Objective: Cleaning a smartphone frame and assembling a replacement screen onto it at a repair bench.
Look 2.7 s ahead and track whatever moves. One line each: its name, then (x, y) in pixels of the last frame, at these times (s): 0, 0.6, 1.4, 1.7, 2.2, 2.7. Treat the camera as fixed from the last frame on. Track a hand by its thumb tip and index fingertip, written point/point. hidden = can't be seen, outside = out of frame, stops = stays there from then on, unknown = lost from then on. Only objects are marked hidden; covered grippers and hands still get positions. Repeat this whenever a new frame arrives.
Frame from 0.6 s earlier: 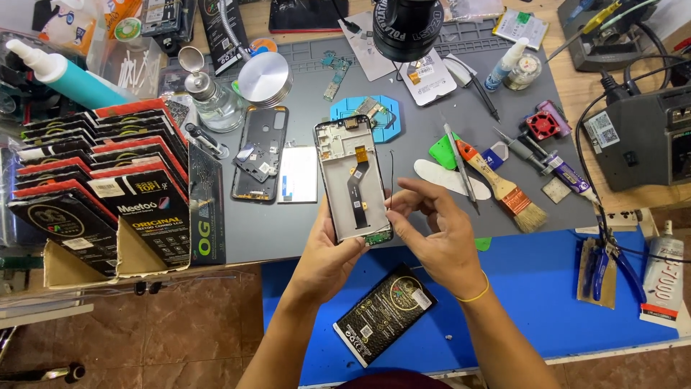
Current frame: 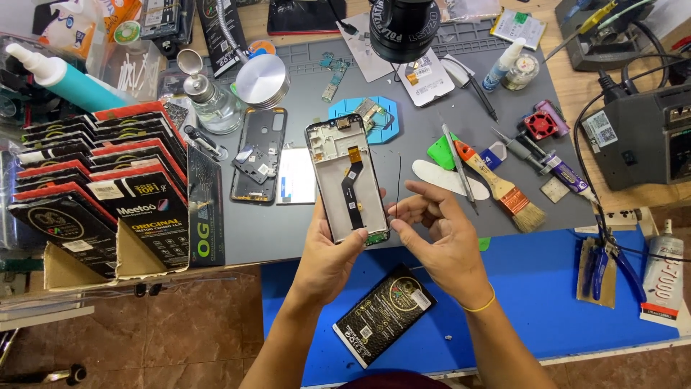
right hand: (396, 223)/(409, 181) (383, 234)/(391, 186) (387, 234)/(393, 198) (391, 239)/(386, 225) (394, 237)/(387, 231) (395, 233)/(386, 230)

